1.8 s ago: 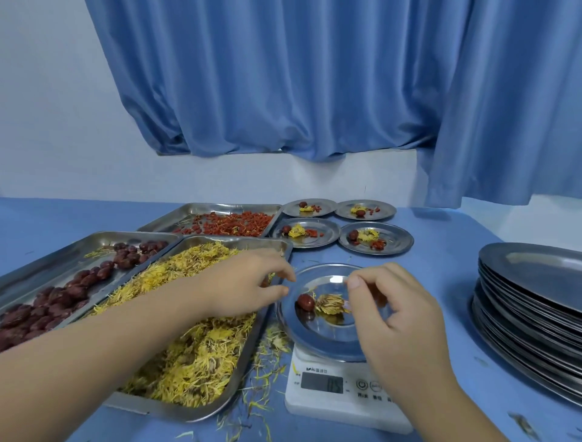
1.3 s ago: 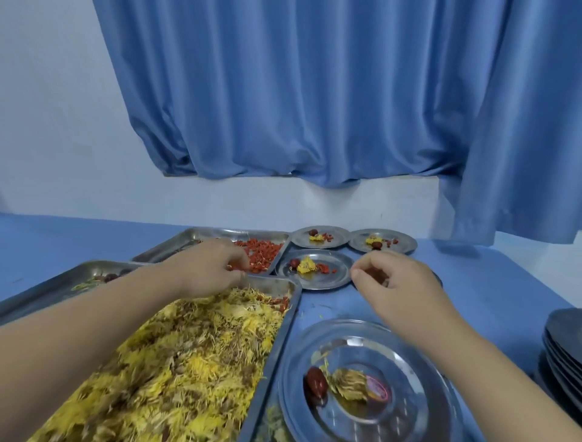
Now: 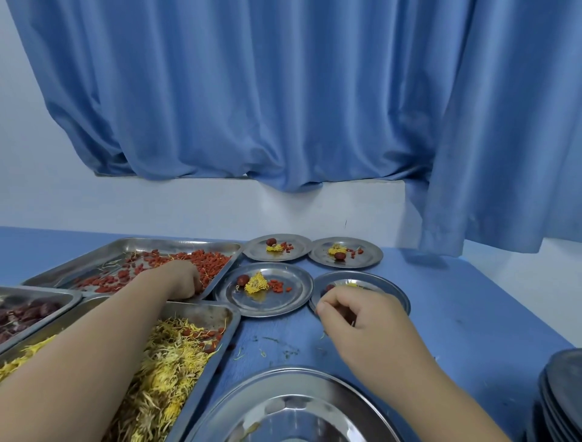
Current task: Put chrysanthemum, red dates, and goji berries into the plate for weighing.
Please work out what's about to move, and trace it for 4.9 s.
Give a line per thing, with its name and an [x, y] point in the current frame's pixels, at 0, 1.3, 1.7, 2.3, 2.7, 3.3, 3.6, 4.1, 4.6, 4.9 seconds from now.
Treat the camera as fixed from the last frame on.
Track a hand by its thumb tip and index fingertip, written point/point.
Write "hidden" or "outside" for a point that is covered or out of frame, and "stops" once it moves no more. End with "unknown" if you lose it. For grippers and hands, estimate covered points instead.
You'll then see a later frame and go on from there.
pinch of goji berries: hidden [183, 293] [185, 289] [184, 273] [200, 268] [312, 392] [316, 409] [316, 425] [313, 433] [314, 440]
left hand: [185, 286]/[198, 291] [180, 296]/[196, 299] [178, 287]/[190, 287] [173, 280]/[182, 280] [197, 271]/[206, 267] [305, 406]/[339, 409] [312, 420]/[338, 404] [309, 395]/[330, 400] [308, 390]/[320, 407] [298, 413]/[322, 402]
right hand: [320, 304]/[330, 328] [325, 296]/[330, 319] [325, 297]/[328, 318] [332, 302]/[333, 320] [343, 292]/[339, 310] [399, 414]/outside outside outside outside outside

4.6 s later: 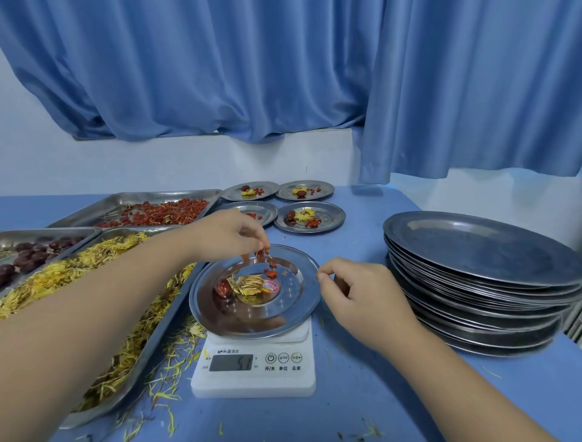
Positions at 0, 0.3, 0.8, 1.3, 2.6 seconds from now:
left hand: [264, 243]/[271, 250] [259, 255]/[272, 247] [276, 239]/[262, 245] [254, 250]/[266, 243] [194, 237]/[205, 237]
right hand: [321, 274]/[321, 282] [320, 275]/[318, 282] [319, 276]/[317, 283] [321, 274]/[319, 282] [320, 277]/[328, 311]

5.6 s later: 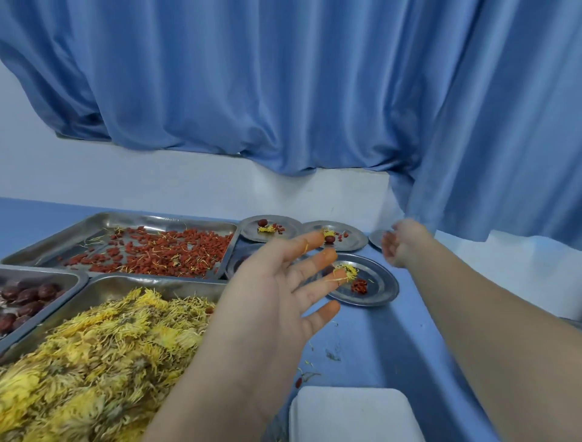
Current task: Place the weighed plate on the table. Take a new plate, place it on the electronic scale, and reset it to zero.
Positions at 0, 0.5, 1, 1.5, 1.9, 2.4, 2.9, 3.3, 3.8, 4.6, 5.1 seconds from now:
round steel plate with sticker: [380, 239] [406, 247] stops
left hand: [308, 244]/[333, 239] [552, 352]/[561, 339] [404, 398]/[442, 400] [331, 407]/[369, 404] [296, 403]/[335, 397] [218, 391]/[253, 373] [240, 402]/[271, 387] [244, 410]/[272, 388] [243, 414]/[272, 389] [293, 436]/[319, 412] [298, 402]/[312, 397]
right hand: [394, 231]/[392, 228] [553, 272]/[542, 277] outside outside outside outside outside outside outside outside outside

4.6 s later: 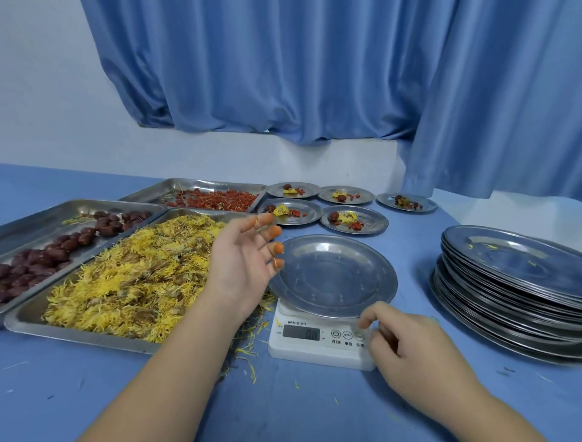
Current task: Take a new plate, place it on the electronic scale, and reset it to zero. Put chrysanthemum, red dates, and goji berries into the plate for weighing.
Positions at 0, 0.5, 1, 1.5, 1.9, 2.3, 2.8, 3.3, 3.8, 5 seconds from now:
yellow chrysanthemum flower: hidden hidden [198, 225] [194, 213] [194, 218] [274, 227] [332, 274] stops
dried red date: hidden hidden hidden hidden hidden hidden hidden hidden [99, 226] [258, 240]
left hand: [262, 220]/[277, 220] [270, 220]/[278, 222] [192, 224]/[209, 213] [203, 205]/[196, 209] [204, 207]/[199, 216] [283, 228]/[280, 231] [336, 266]/[340, 254] [255, 242]/[262, 234] [90, 221]/[99, 223] [271, 250]/[277, 232]
right hand: [370, 335]/[363, 336] [365, 286]/[349, 290] [354, 291]/[339, 298] [350, 295]/[338, 303] [355, 296]/[341, 301] [381, 280]/[364, 282] [384, 283]/[365, 284] [338, 303]/[319, 301] [243, 296]/[234, 296] [348, 240]/[335, 233]

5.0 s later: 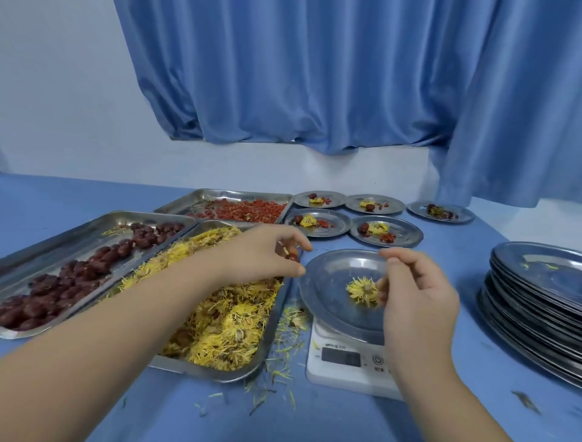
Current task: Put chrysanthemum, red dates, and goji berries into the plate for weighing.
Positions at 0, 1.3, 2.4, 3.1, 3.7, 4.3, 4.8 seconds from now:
dried red date: [292, 256] [339, 298] stops
pinch of goji berries: hidden [258, 217] [262, 220] [262, 209] [319, 210] [361, 247] [350, 260]
left hand: [308, 269]/[314, 250] [269, 209]/[265, 210] [267, 216]/[269, 214] [260, 207]/[263, 207] [323, 206]/[325, 201] [364, 246]/[370, 249] [356, 248]/[365, 251]
right hand: [393, 262]/[380, 255] [370, 210]/[363, 212] [381, 210]/[373, 213] [379, 211]/[373, 214] [392, 189]/[387, 191] [402, 171]/[393, 178] [435, 283]/[425, 286]

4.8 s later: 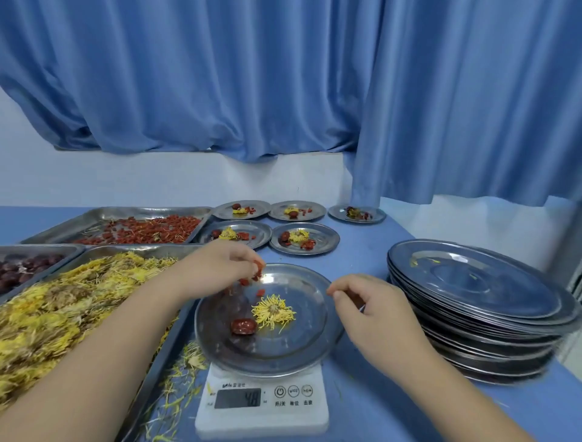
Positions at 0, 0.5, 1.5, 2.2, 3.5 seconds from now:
round steel plate: [271, 318] [271, 318] [271, 318] [271, 318] [274, 302]
pinch of goji berries: [255, 278] [253, 288] [251, 296] stops
left hand: [259, 265]/[269, 266] [259, 283]/[264, 271] [265, 249]/[259, 276] [252, 277]/[267, 252] [200, 226]/[219, 237]
right hand: [335, 294]/[324, 300] [324, 302]/[314, 304] [332, 301]/[322, 302] [332, 302]/[322, 302] [316, 322]/[314, 329]

